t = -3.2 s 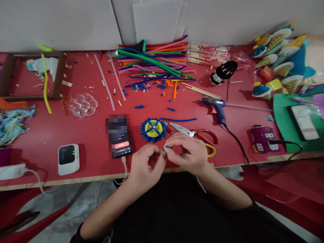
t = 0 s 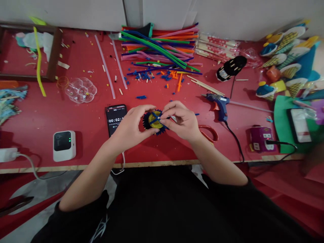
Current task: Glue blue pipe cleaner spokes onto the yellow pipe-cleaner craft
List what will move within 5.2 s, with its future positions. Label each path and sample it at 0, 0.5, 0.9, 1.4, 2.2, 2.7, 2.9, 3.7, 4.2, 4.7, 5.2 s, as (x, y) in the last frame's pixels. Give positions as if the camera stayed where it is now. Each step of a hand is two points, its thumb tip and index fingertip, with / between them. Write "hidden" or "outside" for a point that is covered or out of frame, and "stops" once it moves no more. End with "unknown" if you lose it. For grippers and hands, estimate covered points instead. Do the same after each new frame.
yellow and blue pipe-cleaner craft: (154, 121) (157, 122) (156, 123) (157, 124) (161, 125) stops
short blue pipe cleaner piece: (157, 119) (163, 123) (160, 122) (160, 122) (164, 122) (163, 122) (163, 122) (163, 122) (163, 123) (163, 122) (194, 104)
left hand: (157, 130)/(155, 109) (157, 129)/(159, 115) (159, 130)/(156, 115) (158, 126)/(161, 119) (160, 122)/(162, 124) (162, 122)/(164, 124) (162, 122)/(163, 125) (162, 121)/(163, 121) (162, 121)/(163, 124) (161, 121)/(162, 123) (169, 144)/(150, 103)
right hand: (160, 121)/(160, 122) (163, 128)/(164, 123) (163, 124)/(162, 124) (164, 122)/(163, 124) (168, 125)/(166, 123) (168, 124)/(166, 125) (170, 123)/(166, 123) (170, 123)/(167, 125) (169, 123)/(166, 125) (169, 123)/(167, 125) (200, 106)/(196, 108)

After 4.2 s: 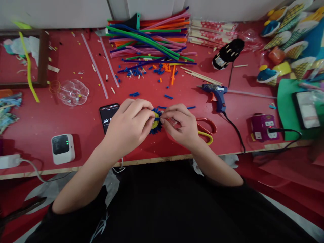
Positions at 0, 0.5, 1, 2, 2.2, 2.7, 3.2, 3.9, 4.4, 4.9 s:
yellow and blue pipe-cleaner craft: (155, 122) (155, 122) (155, 122) (148, 108) (150, 108) (153, 113) (156, 115) (159, 119) (160, 119) (156, 115)
blue hot glue gun: (217, 92) (217, 92) (217, 92) (224, 79) (217, 79) (208, 105) (199, 121) (197, 120) (198, 121) (200, 120)
short blue pipe cleaner piece: (157, 119) (157, 119) (189, 97) stops
left hand: (153, 118)/(156, 121) (152, 119)/(154, 120) (164, 141)/(139, 101) (153, 126)/(137, 98) (156, 124)/(142, 97) (162, 133)/(147, 105) (162, 129)/(149, 105) (165, 132)/(154, 108) (166, 133)/(156, 108) (161, 128)/(149, 105)
right hand: (161, 120)/(159, 122) (162, 119)/(159, 121) (194, 99)/(191, 101) (210, 96)/(225, 89) (196, 97)/(206, 93) (191, 114)/(190, 115) (186, 125)/(186, 123) stops

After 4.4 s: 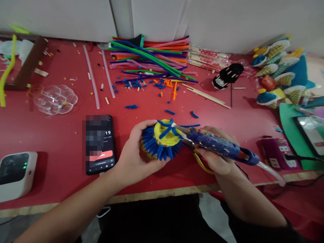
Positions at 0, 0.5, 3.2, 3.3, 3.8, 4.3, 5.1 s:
yellow and blue pipe-cleaner craft: (162, 138) (157, 133) (150, 127) (147, 126) (167, 147) (166, 151) (166, 151)
blue hot glue gun: (215, 144) (219, 144) (234, 117) (227, 106) (214, 106) (214, 112) (214, 112)
short blue pipe cleaner piece: (194, 114) (194, 114) (194, 114) (194, 114) (194, 114) (194, 115) (198, 150)
left hand: (169, 158)/(158, 124) (163, 149)/(150, 119) (156, 145)/(139, 115) (152, 143)/(138, 114) (160, 162)/(160, 134) (167, 188)/(166, 130) (176, 181)/(164, 137)
right hand: (197, 146)/(198, 146) (198, 148)/(196, 143) (204, 128)/(203, 131) (207, 119)/(209, 124) (207, 111)/(211, 121) (194, 115)/(191, 117) (193, 145)/(191, 145)

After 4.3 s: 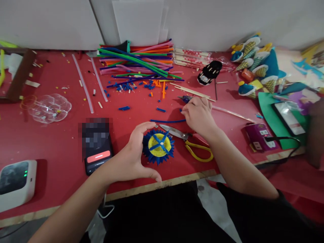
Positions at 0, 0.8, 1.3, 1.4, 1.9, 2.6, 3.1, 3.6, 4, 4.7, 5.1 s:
short blue pipe cleaner piece: (182, 111) (180, 138) (166, 162) (167, 161) (168, 151) (164, 147) stops
left hand: (163, 179)/(156, 126) (169, 170)/(155, 132) (168, 163)/(167, 158) (167, 163)/(167, 163) (157, 143)/(163, 141) (154, 146)/(167, 146) (158, 147)/(167, 150) (157, 146)/(163, 148) (155, 147)/(161, 147) (158, 145)/(166, 149) (158, 142)/(167, 147)
right hand: (183, 111)/(181, 113) (181, 137)/(178, 136) (173, 158)/(167, 161) (172, 160)/(165, 163) (175, 150)/(170, 156) (169, 146)/(167, 150) (169, 145)/(167, 150) (169, 144)/(166, 146) (170, 145)/(166, 147) (175, 144)/(164, 148) (173, 146)/(162, 149)

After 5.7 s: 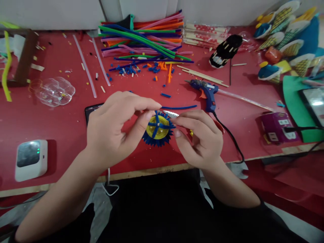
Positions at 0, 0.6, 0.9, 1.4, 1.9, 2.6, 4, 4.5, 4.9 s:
yellow and blue pipe-cleaner craft: (158, 128) (158, 128) (158, 128) (158, 128) (158, 128) (158, 128) (150, 126) (149, 127) (149, 124)
left hand: (149, 114)/(160, 112) (160, 130)/(163, 116) (163, 141)/(164, 125) (174, 154)/(156, 126) (147, 126)/(143, 122) (153, 131)/(149, 115) (146, 137)/(146, 109) (159, 141)/(137, 114) (153, 145)/(132, 112)
right hand: (178, 130)/(169, 125) (164, 138)/(159, 132) (161, 146)/(157, 145) (171, 152)/(165, 166) (181, 143)/(177, 143) (183, 112)/(180, 105) (180, 105)/(174, 105) (163, 99)/(160, 102) (194, 93)/(191, 92)

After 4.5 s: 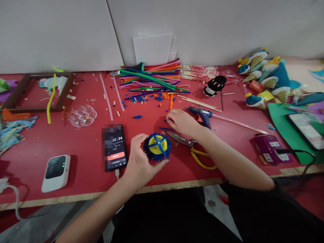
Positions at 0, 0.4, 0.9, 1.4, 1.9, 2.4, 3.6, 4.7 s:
yellow and blue pipe-cleaner craft: (157, 146) (157, 144) (157, 144) (158, 143) (157, 139) (156, 142) stops
blue hot glue gun: (203, 114) (203, 114) (201, 116) (207, 110) (199, 122) (188, 142) (184, 145) (192, 149)
left hand: (165, 158)/(149, 136) (160, 162)/(145, 135) (165, 159)/(151, 135) (170, 155)/(153, 135) (159, 147)/(156, 129) (155, 150)/(150, 129) (156, 149)/(151, 132) (164, 156)/(153, 133)
right hand: (168, 120)/(166, 123) (194, 117)/(192, 116) (201, 124)/(206, 124) (209, 121)/(215, 117) (196, 132)/(200, 130) (190, 150)/(189, 150) (189, 152)/(188, 153) (196, 158)/(194, 158)

